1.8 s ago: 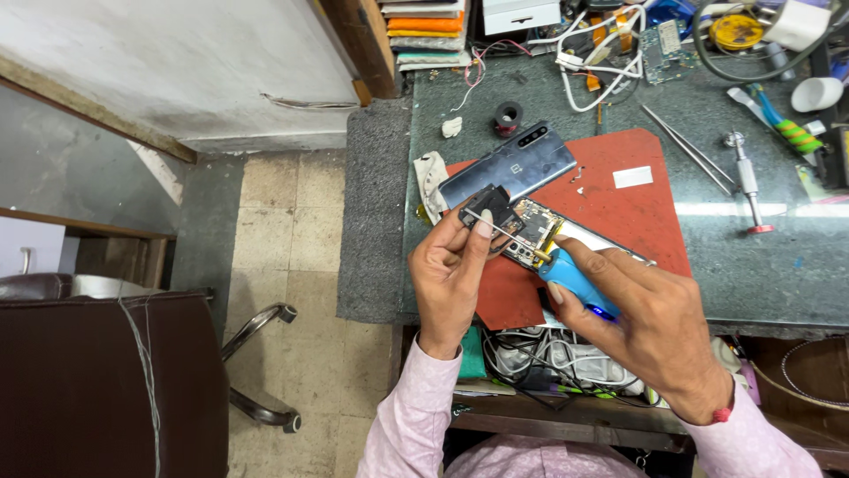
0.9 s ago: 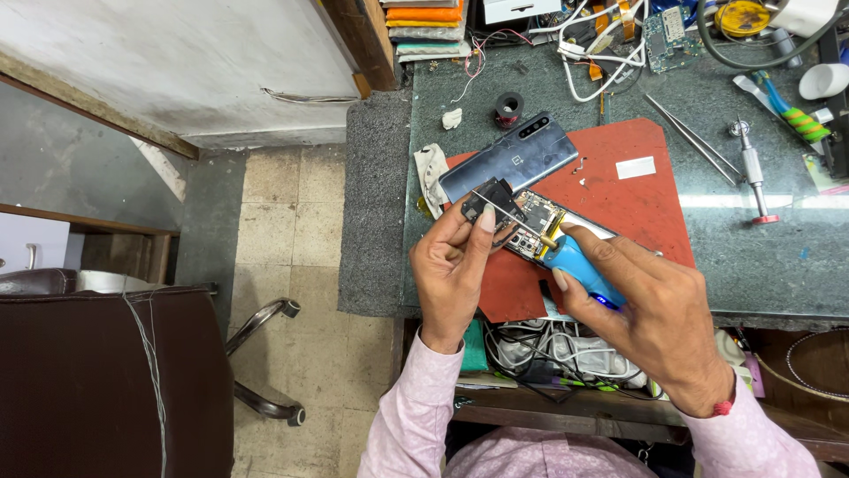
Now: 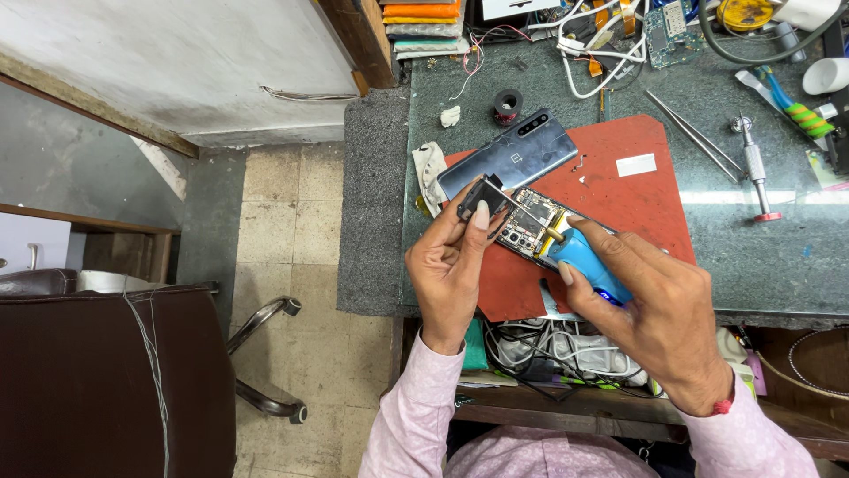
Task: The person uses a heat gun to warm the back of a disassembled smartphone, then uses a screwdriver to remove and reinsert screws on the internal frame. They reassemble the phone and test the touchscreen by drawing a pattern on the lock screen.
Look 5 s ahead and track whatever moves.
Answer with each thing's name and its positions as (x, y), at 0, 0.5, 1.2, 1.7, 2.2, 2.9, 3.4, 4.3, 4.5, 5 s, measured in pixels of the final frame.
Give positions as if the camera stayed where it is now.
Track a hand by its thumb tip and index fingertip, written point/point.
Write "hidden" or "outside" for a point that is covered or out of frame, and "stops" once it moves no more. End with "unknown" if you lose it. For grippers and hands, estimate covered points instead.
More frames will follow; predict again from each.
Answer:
left hand: (484, 215)/(478, 179) (477, 210)/(484, 183) (452, 205)/(472, 173) (455, 206)/(474, 173) (459, 207)/(479, 176) (460, 204)/(481, 176) (458, 205)/(481, 176) (453, 206)/(472, 175) stops
right hand: (566, 271)/(580, 220) (564, 269)/(579, 218) (567, 291)/(577, 237) (568, 290)/(577, 234) (566, 286)/(578, 232) stops

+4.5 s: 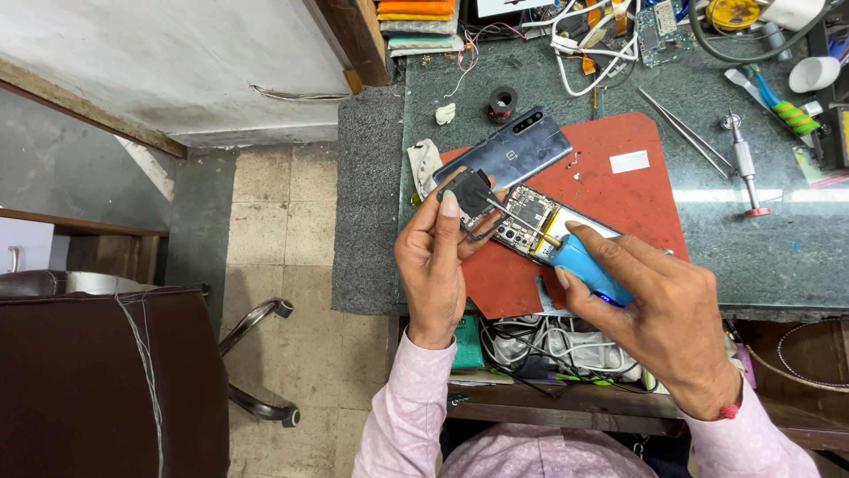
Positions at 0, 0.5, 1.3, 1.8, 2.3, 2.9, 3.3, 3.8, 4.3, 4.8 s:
black plastic motherboard cover: (472, 200) (471, 198) (452, 193) (454, 210) (453, 251) (525, 276) (524, 218) stops
blue cordless tool with metal tip: (592, 271) (591, 273) (592, 301) (622, 300) (749, 224) (778, 209) stops
left hand: (448, 201)/(467, 171) (446, 202)/(467, 174) (438, 199)/(443, 165) (440, 214)/(452, 185) (453, 252)/(440, 210) (517, 282)/(513, 242) (428, 258)/(442, 206) (483, 278)/(489, 238) (481, 279)/(494, 239) (492, 269)/(499, 249)
right hand: (566, 281)/(578, 226) (568, 281)/(580, 226) (563, 306)/(576, 256) (593, 298)/(610, 255) (715, 222)/(753, 190) (531, 324)/(543, 257) (538, 263)/(541, 213) (528, 257)/(526, 213) (531, 262)/(531, 202) (534, 260)/(526, 199)

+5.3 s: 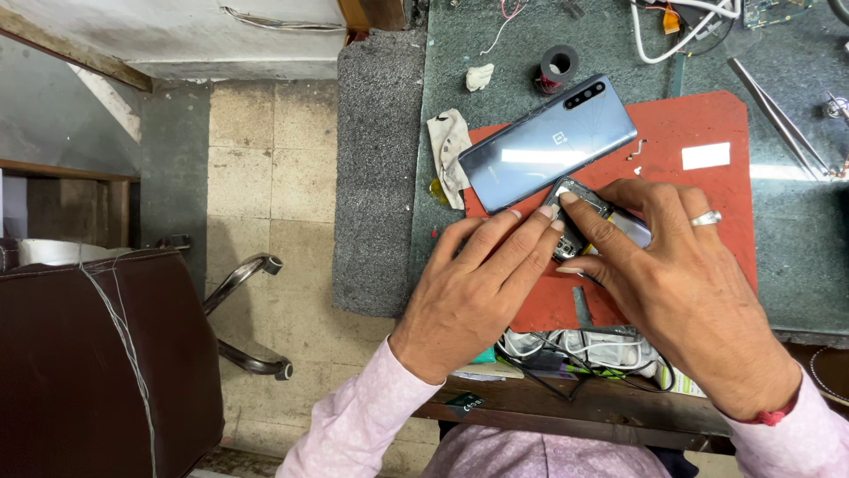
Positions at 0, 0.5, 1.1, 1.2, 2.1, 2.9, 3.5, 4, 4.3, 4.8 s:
black plastic motherboard cover: (574, 218) (571, 220) (580, 208) (580, 205) (590, 205) (582, 224) (582, 232) (598, 226) stops
left hand: (530, 268)/(553, 224) (543, 259)/(553, 224) (579, 262)/(573, 208) (579, 263)/(571, 207) (582, 262)/(582, 211) (542, 259)/(573, 215) (530, 254)/(573, 216) (534, 253)/(578, 212) (532, 250)/(571, 206) (548, 245)/(570, 193)
right hand: (577, 268)/(572, 193) (630, 243)/(582, 189) (622, 226)/(591, 181) (627, 226)/(603, 185) (651, 246)/(605, 199) (630, 282)/(577, 235) (623, 288)/(576, 257) (631, 290)/(597, 259) outside outside

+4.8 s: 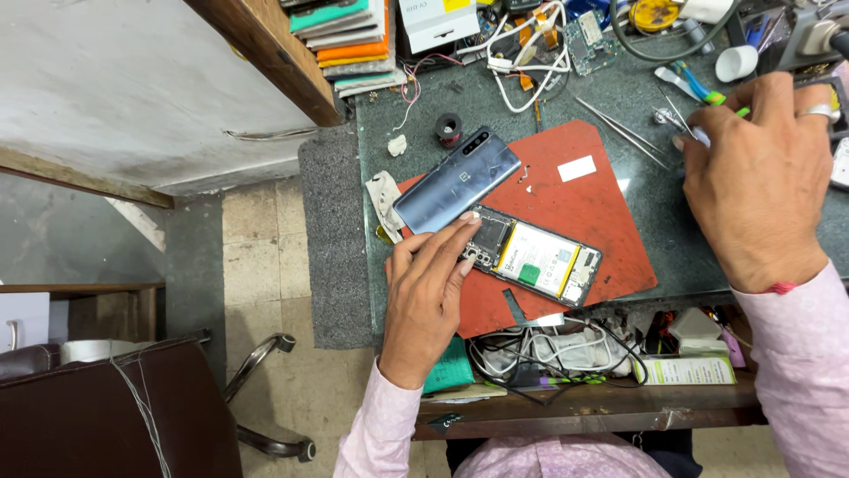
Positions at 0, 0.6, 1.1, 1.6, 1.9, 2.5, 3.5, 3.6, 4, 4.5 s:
silver screwdriver with red cap: (696, 134) (676, 115) (623, 87) (602, 190) (594, 258) (572, 271) (624, 261) (621, 264) (622, 268) (613, 269)
left hand: (471, 266)/(474, 221) (472, 265)/(474, 219) (471, 263)/(474, 219) (453, 260)/(441, 225) (524, 279)/(508, 226) (525, 275)/(522, 258) (515, 278)/(509, 267) (519, 286)/(514, 273) (522, 293)/(518, 281) (517, 297)/(514, 289)
right hand: (692, 144)/(698, 136) (670, 123)/(686, 91) (599, 85)/(610, 44) (571, 198)/(606, 159) (567, 269)/(583, 244) (577, 296)/(579, 272) (616, 272)/(676, 236) (615, 277)/(670, 240) (616, 281)/(674, 245) (599, 274)/(645, 259)

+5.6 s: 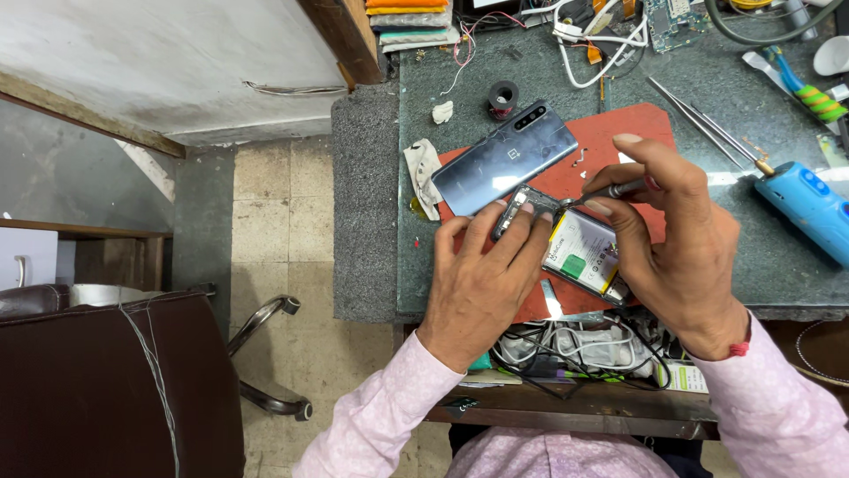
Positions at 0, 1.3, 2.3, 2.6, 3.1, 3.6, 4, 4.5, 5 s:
silver screwdriver with red cap: (612, 191) (578, 204) (656, 216) (660, 236) (664, 244) (659, 255) stops
left hand: (540, 256)/(543, 217) (539, 255)/(542, 210) (545, 282)/(528, 243) (575, 292)/(565, 256) (578, 305)/(585, 283) (566, 290)/(563, 281) (577, 297)/(559, 277) (577, 300)/(576, 283) (550, 285)/(539, 279)
right hand: (604, 200)/(629, 139) (570, 184)/(549, 149) (641, 225)/(699, 147) (646, 243)/(706, 177) (642, 249)/(703, 198) (638, 256)/(700, 204) (638, 252)/(704, 210) (640, 258)/(707, 217) (644, 256)/(714, 208)

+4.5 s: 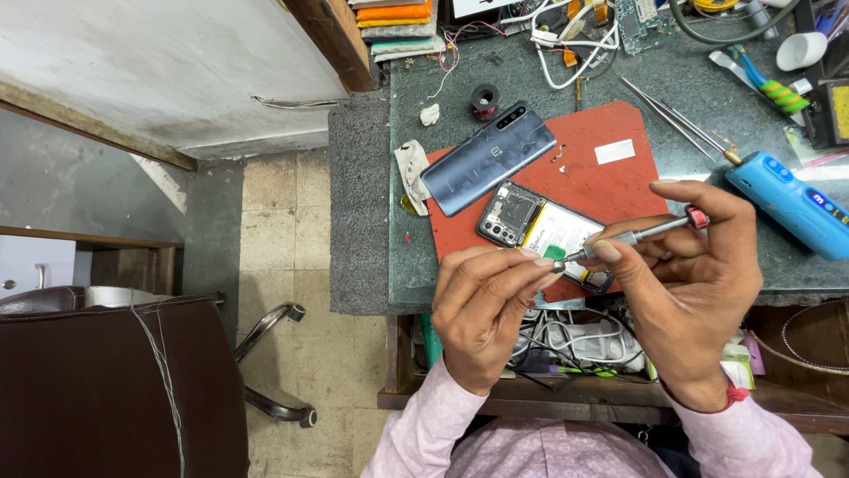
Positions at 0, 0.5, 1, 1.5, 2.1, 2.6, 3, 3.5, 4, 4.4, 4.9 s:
silver screwdriver with red cap: (629, 238) (628, 238) (627, 258) (613, 299) (615, 302) (607, 300) (600, 227) (553, 231) (582, 201) (583, 198) (578, 207)
left hand: (549, 279)/(546, 262) (521, 264)/(513, 261) (504, 290)/(504, 283) (521, 318)/(516, 309) (524, 314)/(520, 313) (522, 304)/(520, 300) (530, 298)/(511, 251) (517, 295)/(506, 252) (511, 296)/(500, 248) (497, 295)/(501, 249) (497, 302)/(509, 253)
right hand: (607, 239)/(664, 197) (610, 237)/(670, 189) (614, 259)/(667, 215) (605, 309)/(656, 255) (606, 309)/(657, 269) (599, 303)/(645, 267) (586, 235)/(635, 187) (555, 240)/(562, 196) (574, 206)/(613, 158) (580, 203)/(615, 149) (571, 210)/(608, 158)

